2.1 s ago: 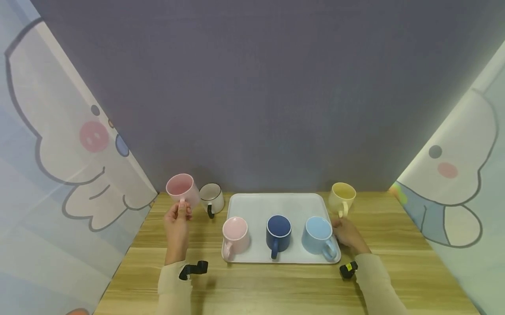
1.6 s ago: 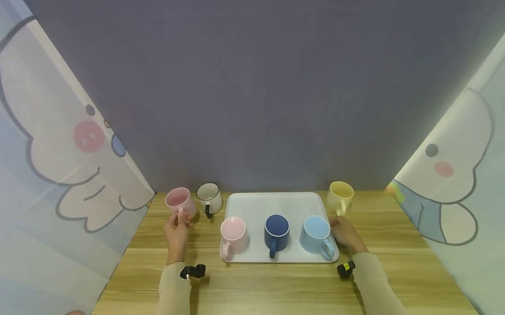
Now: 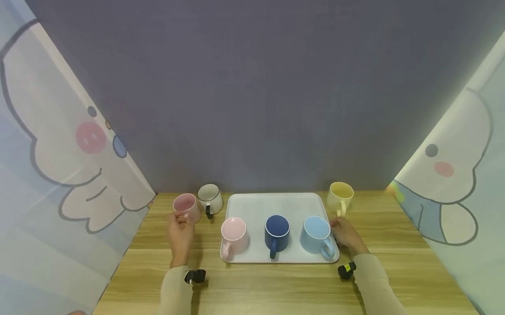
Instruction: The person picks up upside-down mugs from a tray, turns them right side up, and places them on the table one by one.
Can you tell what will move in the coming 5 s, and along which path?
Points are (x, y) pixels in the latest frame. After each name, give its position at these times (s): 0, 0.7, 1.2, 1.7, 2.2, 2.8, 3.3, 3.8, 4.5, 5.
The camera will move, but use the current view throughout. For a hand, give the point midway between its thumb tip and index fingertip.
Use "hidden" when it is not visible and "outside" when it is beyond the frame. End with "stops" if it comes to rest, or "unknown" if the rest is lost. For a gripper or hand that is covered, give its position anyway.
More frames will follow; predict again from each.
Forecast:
pale pink mug: (234, 235) (234, 235) (238, 226) (240, 218) (241, 216) (244, 218) (245, 212) (245, 206) (249, 200) (250, 196)
left hand: (184, 220) (229, 255) (233, 245) (235, 236) (235, 233) (234, 230) (235, 225) (235, 218) (238, 213) (238, 211)

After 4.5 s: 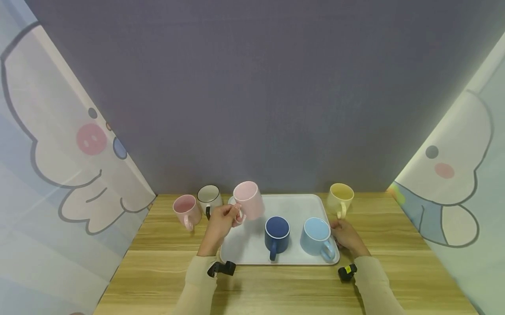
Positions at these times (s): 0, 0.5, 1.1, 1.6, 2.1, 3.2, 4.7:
pale pink mug: (249, 201) (250, 197) (250, 195) (249, 195) (250, 195) (254, 192) (263, 194)
left hand: (238, 214) (238, 213) (239, 209) (238, 209) (239, 210) (245, 208) (252, 210)
right hand: (334, 233) (333, 233) (333, 233) (333, 233) (333, 233) (305, 213) (275, 212)

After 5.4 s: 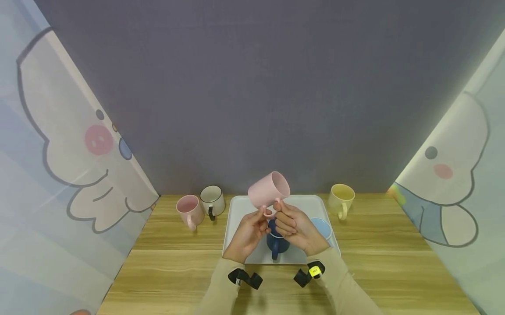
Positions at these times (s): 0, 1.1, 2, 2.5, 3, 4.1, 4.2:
pale pink mug: (269, 191) (320, 194) (369, 202) (371, 211) (368, 211) stops
left hand: (267, 214) (223, 232) (222, 239) stops
right hand: (280, 208) (330, 215) (378, 217) (378, 222) (372, 224) stops

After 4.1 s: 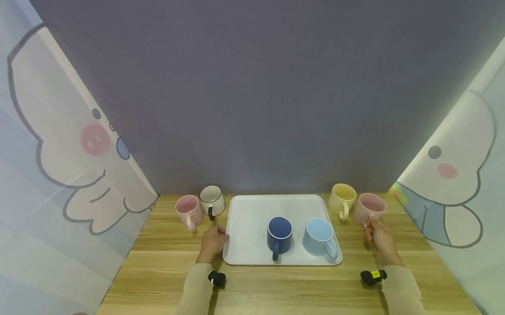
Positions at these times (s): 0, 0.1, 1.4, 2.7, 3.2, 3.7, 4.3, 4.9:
light blue mug: (318, 238) (318, 238) (318, 238) (313, 225) (312, 222) (314, 219) (316, 210) (315, 203)
right hand: (374, 224) (374, 224) (336, 245) (325, 239) (325, 236) (328, 230) (330, 221) (330, 212)

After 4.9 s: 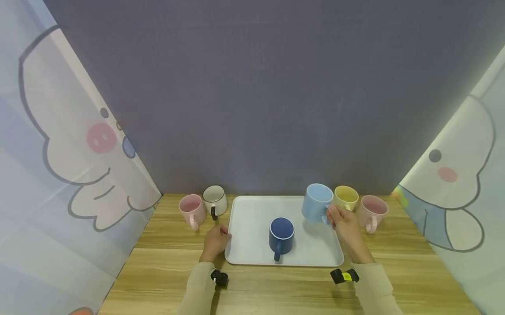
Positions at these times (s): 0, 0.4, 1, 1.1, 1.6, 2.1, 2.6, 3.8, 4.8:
light blue mug: (317, 204) (317, 202) (315, 199) (314, 197) (314, 195) (312, 195) (311, 195) (294, 196) (282, 199)
left hand: (226, 239) (226, 239) (226, 239) (226, 239) (225, 239) (226, 239) (226, 239) (278, 223) (284, 222)
right hand: (332, 214) (333, 211) (335, 210) (336, 210) (337, 209) (332, 211) (330, 212) (314, 214) (298, 218)

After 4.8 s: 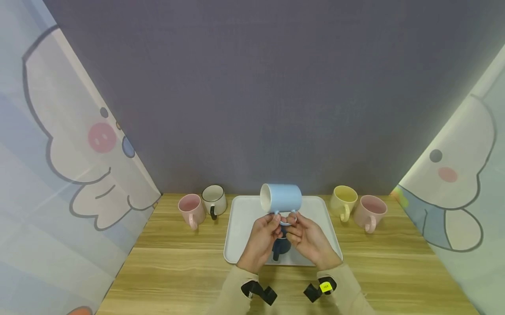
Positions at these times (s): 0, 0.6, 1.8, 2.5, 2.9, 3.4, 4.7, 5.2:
light blue mug: (281, 199) (261, 202) (212, 227) (209, 230) (206, 230) stops
left hand: (282, 221) (257, 222) (204, 246) (202, 250) (201, 250) (197, 248) (238, 241) (281, 255)
right hand: (297, 218) (310, 226) (339, 240) stops

